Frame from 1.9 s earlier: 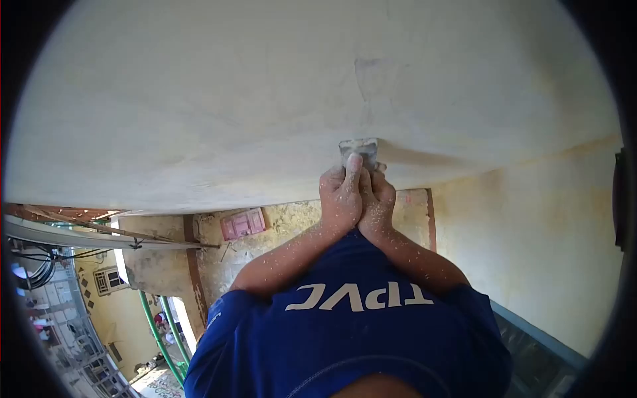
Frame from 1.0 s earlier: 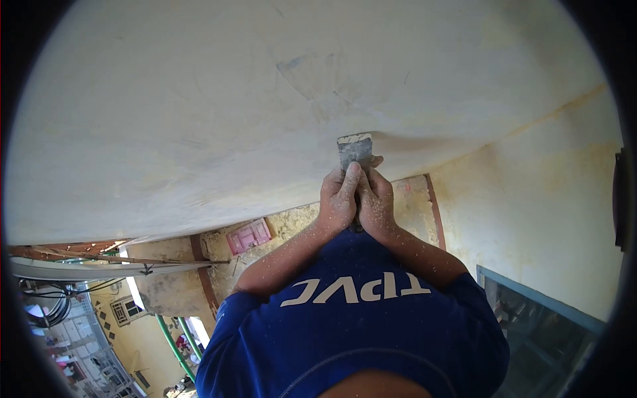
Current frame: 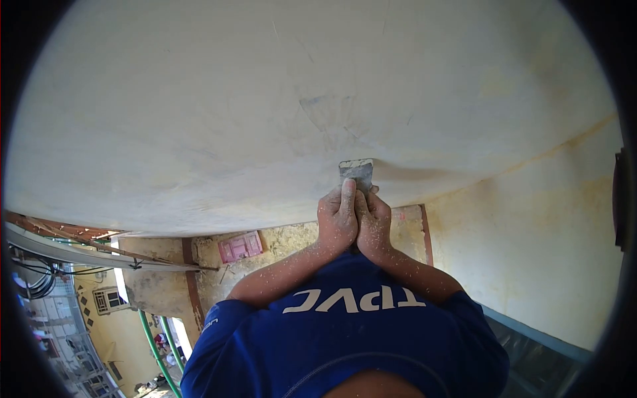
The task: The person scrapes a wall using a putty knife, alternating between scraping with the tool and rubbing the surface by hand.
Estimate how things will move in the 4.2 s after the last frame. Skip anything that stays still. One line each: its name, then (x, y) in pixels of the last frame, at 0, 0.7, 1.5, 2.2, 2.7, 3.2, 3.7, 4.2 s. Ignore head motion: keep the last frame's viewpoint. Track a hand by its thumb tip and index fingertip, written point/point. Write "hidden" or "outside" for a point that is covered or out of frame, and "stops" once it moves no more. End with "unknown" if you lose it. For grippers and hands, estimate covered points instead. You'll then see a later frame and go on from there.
left hand: (351, 179)/(369, 187) (348, 172)/(369, 181) (352, 172)/(371, 180) (358, 171)/(374, 181) (361, 173)/(376, 181) (361, 170)/(376, 181) (359, 171)/(374, 184) (358, 174)/(374, 186)

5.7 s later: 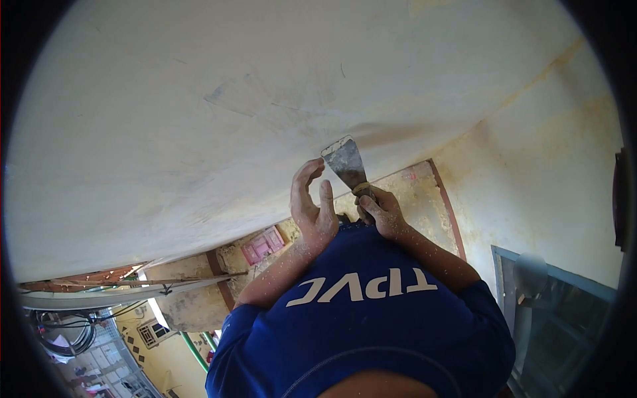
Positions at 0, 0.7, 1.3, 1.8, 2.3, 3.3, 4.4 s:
metal putty knife with dark handle: (357, 182) (345, 184) (344, 179) (345, 175) (350, 165) (350, 177) (354, 171)
left hand: (326, 176)/(327, 169) (345, 172)/(366, 154) (346, 171)/(369, 151) (348, 171)/(363, 154) (352, 165)/(369, 144) (352, 169)/(368, 150) (360, 165)/(377, 143)
right hand: (361, 195)/(358, 205) (348, 197)/(336, 194) (348, 197)/(352, 170) (350, 198)/(354, 170) (352, 195)/(359, 164) (353, 196)/(360, 170) (358, 190)/(364, 162)

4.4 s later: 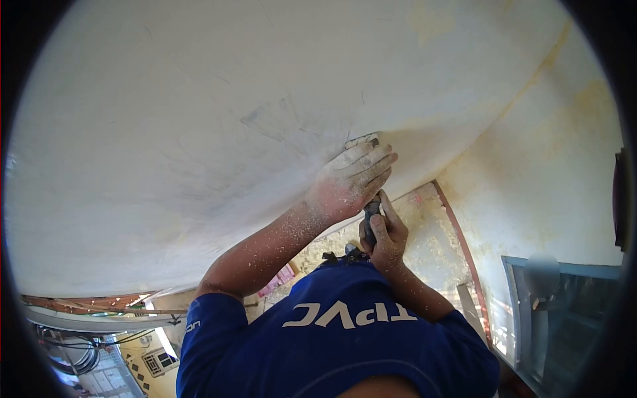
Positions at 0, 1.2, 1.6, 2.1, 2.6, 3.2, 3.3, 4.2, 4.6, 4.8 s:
right hand: (375, 211)/(378, 184) (380, 206)/(375, 215) (380, 203)/(375, 216) (381, 203)/(378, 216) (381, 199)/(372, 206) (378, 199)/(373, 213) (377, 204)/(373, 217) (367, 206)/(363, 221) (366, 207)/(359, 221) (366, 205)/(359, 219)

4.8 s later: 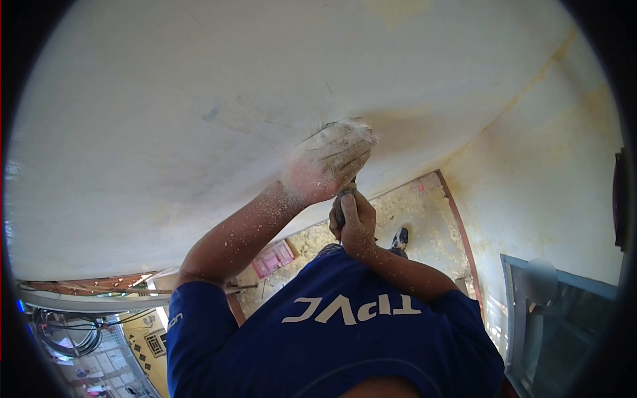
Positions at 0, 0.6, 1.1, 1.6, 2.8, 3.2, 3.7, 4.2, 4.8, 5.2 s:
metal putty knife with dark handle: (346, 181) (354, 165) (443, 156) (418, 201) (373, 173) (376, 171) (373, 157) (393, 151) (366, 176) (365, 177)
left hand: (353, 171)/(366, 153) (359, 156)/(371, 143) (398, 210)/(427, 198) (383, 217)/(399, 199) (371, 163)/(388, 144) (376, 162)/(391, 145) (377, 146)/(392, 127) (403, 138)/(419, 118) (372, 169)/(378, 156) (366, 169)/(376, 157)
right hand: (345, 195)/(338, 208) (356, 179)/(341, 198) (444, 171)/(420, 161) (424, 219)/(414, 220) (376, 188)/(366, 182) (378, 189)/(368, 187) (377, 179)/(364, 174) (398, 168)/(383, 172) (366, 190)/(367, 201) (365, 188)/(365, 198)

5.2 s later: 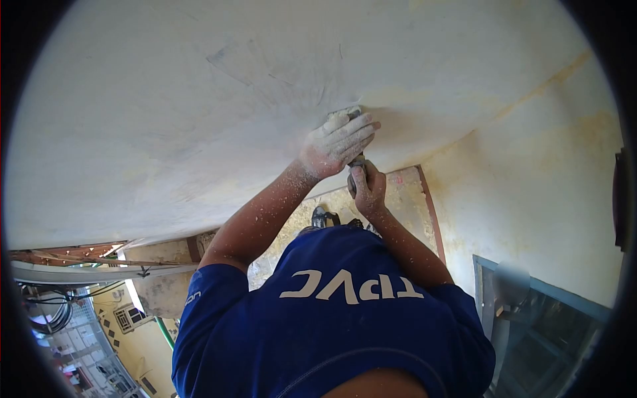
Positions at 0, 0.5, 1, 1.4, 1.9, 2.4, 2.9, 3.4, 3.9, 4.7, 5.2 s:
metal putty knife with dark handle: (355, 154) (346, 167) (349, 164) (351, 160) (353, 140) (353, 139) (354, 146) stops
left hand: (358, 146)/(370, 135) (349, 159)/(358, 149) (351, 163)/(370, 144) (338, 174)/(333, 160) (347, 118)/(366, 134) (347, 121)/(365, 139) (350, 129)/(367, 147) stops
right hand: (353, 166)/(351, 176) (346, 174)/(345, 181) (349, 173)/(343, 183) (352, 170)/(348, 182) (354, 160)/(343, 167) (353, 164)/(344, 168) (355, 168)/(345, 176) (351, 169)/(343, 168) (353, 167)/(345, 164) (354, 164)/(344, 168) (352, 166)/(343, 173)

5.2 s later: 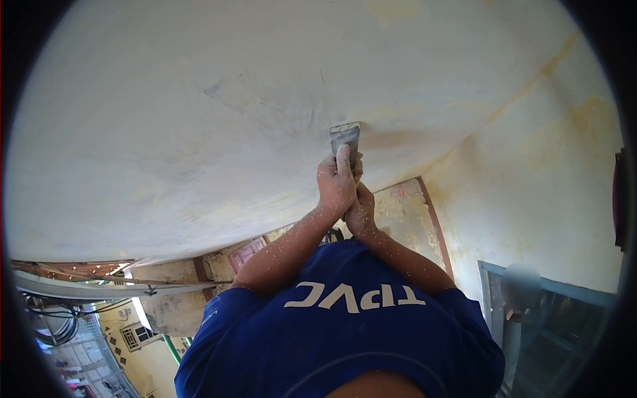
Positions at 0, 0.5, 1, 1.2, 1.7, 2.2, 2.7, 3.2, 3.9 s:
metal putty knife with dark handle: (347, 164) (348, 162) (408, 160) (420, 201) (423, 206) (421, 217) (385, 194) (401, 133) (400, 110)
left hand: (344, 144)/(358, 159) (348, 144)/(358, 158) (369, 198)/(370, 170) (324, 207)/(326, 200) (384, 224)/(381, 197) (413, 234)/(406, 215) (374, 171)/(369, 161) (396, 116)/(431, 94) (408, 95)/(424, 71)
right hand: (346, 182)/(339, 190) (346, 188)/(336, 197) (408, 170)/(388, 177) (417, 208)/(407, 214) (416, 210)/(413, 212) (422, 213)/(417, 226) (390, 226)/(385, 209) (395, 176)/(410, 139) (394, 157)/(408, 121)

